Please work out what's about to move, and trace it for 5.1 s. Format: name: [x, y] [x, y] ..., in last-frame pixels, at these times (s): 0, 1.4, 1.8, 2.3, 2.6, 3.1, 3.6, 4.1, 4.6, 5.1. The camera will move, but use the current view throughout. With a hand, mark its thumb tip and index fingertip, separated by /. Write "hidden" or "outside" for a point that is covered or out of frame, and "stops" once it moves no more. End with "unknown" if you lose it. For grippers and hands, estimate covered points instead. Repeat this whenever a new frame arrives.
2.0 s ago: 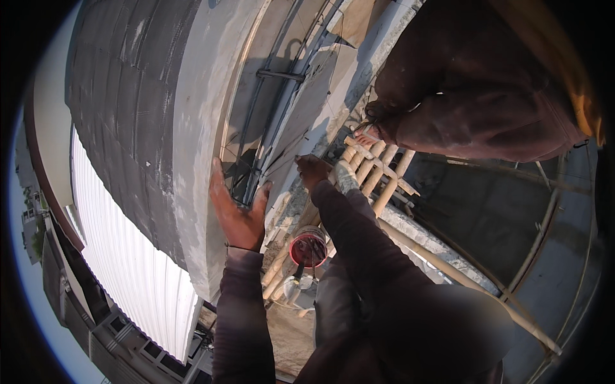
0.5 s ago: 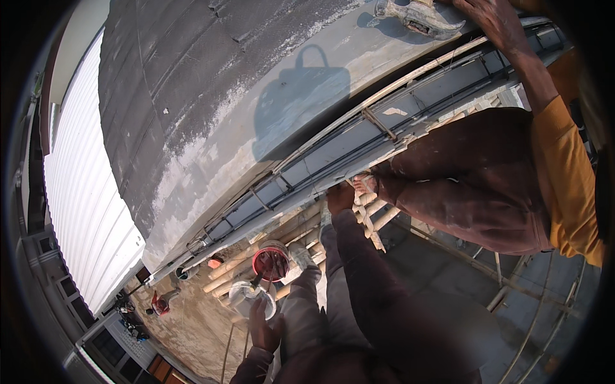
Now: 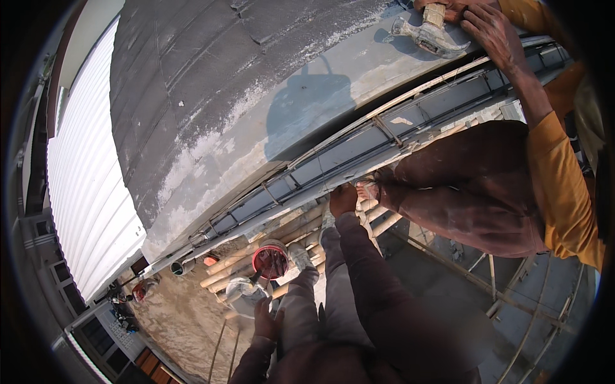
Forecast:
claw hammer with black-taped wooden handle: [264, 276] [264, 276] [262, 271] [253, 283] [263, 307] [353, 272] [340, 280] [312, 210] [318, 229] [328, 236]
left hand: [283, 311]/[270, 299] [290, 298]/[276, 296] [263, 282]/[257, 283] [255, 296]/[250, 299] [252, 335]/[246, 334] [288, 269]/[297, 269] [279, 217]/[284, 222] [270, 212]/[276, 213] [271, 220]/[271, 217] [269, 216]/[273, 219]
right hand: [334, 185]/[333, 189] [340, 276]/[356, 256] [368, 291]/[377, 277] [351, 300]/[356, 289] [291, 314]/[290, 320] [353, 262]/[338, 263] [334, 258]/[328, 263] [319, 198]/[309, 202] [322, 214]/[313, 214] [318, 232]/[317, 234]

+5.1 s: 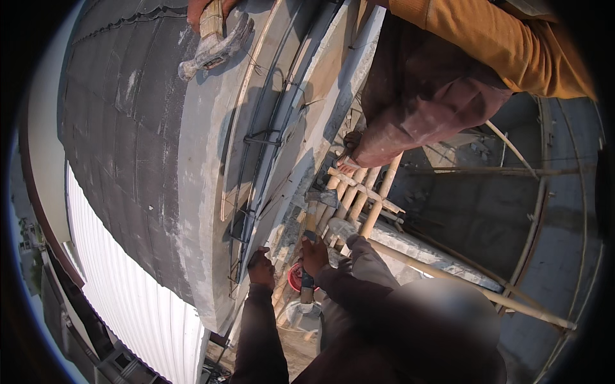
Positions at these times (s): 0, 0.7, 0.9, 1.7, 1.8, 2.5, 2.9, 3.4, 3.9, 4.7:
claw hammer with black-taped wooden handle: [310, 240] [317, 225] [304, 204] [304, 227] [321, 237] [408, 272] [415, 241] hidden hidden hidden
left hand: [261, 250]/[267, 250] [251, 258]/[259, 262] [252, 256]/[259, 261] [248, 257]/[256, 257] [250, 256]/[258, 254] [258, 240]/[257, 239] [250, 214]/[249, 214] [252, 202]/[245, 210] [258, 184]/[259, 186] [300, 283]/[303, 281]
right hand: [305, 239]/[307, 240] [299, 212]/[303, 210] [297, 210]/[301, 209] [314, 235]/[319, 231] [332, 246]/[337, 241] [409, 287]/[415, 286] [419, 266]/[420, 263] [424, 263]/[426, 258] [374, 112]/[362, 94] outside

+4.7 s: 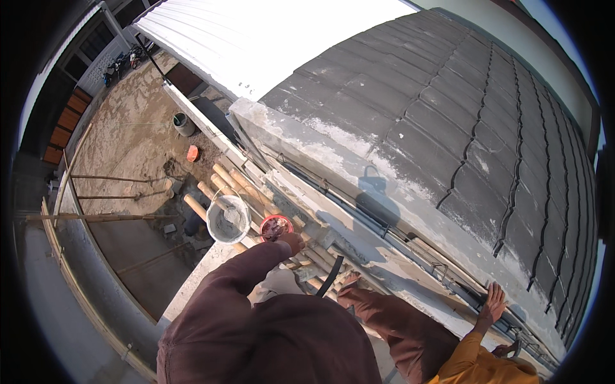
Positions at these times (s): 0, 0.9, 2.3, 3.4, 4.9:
left hand: [300, 245]/[295, 245] [250, 285]/[248, 286] [299, 285]/[296, 288] [297, 283]/[297, 288] [303, 245]/[313, 249]
right hand: [489, 289]/[494, 279] [345, 293]/[350, 289] [282, 248]/[289, 240] [308, 246]/[310, 243] [314, 293]/[316, 289]

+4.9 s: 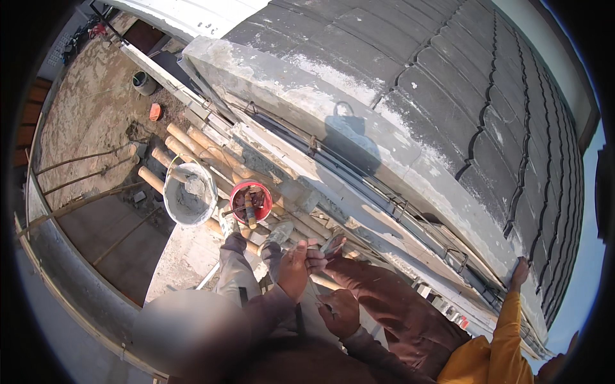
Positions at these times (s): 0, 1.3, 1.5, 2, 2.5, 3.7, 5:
thin tie wire: [314, 286] hidden hidden hidden hidden [367, 297] [288, 290]
left hand: [302, 240]/[315, 240] [413, 206]/[416, 193] [387, 208]/[393, 200] [405, 275]/[403, 267] [405, 261]/[394, 256] [341, 321]/[335, 314] [291, 297]/[292, 291]
right hand: [322, 303]/[324, 296] [288, 322]/[273, 316] [274, 336]/[255, 329] outside [408, 383]/[391, 382] [410, 286]/[393, 273] [431, 182]/[431, 167]

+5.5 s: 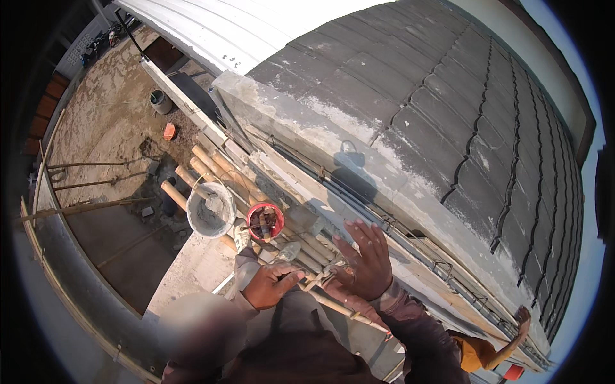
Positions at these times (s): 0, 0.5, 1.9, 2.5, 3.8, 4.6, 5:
thin tie wire: [309, 272] hidden [331, 172] [330, 171] [331, 152] [329, 160] [331, 157]
left hand: [299, 275]/[300, 273] [277, 230]/[278, 236] [299, 193]/[300, 195] [293, 194]/[291, 195] [333, 128]/[327, 130] [334, 131]/[329, 132] [338, 131]/[332, 131]
right hand: [340, 267]/[340, 242] [388, 181]/[393, 181] [354, 149]/[360, 148] [350, 148]/[357, 147] [342, 151]/[346, 152] [340, 206]/[340, 206] [348, 193]/[349, 195]

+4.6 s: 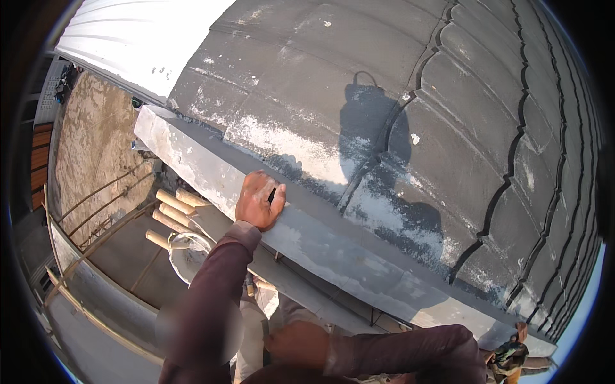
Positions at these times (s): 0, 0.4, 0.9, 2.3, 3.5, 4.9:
thin tie wire: [278, 250] [278, 250] [313, 239] [290, 232] [281, 248] [281, 248]
left hand: [280, 190]/[274, 192] [286, 188]/[279, 189] [289, 190]/[281, 189] [300, 203]/[297, 197] [299, 191]/[292, 179] [304, 203]/[301, 186]
right hand: [285, 347]/[287, 342] [291, 340]/[294, 337] [339, 193]/[348, 187] [305, 184]/[316, 180] [310, 236]/[347, 215] [312, 237]/[349, 217]

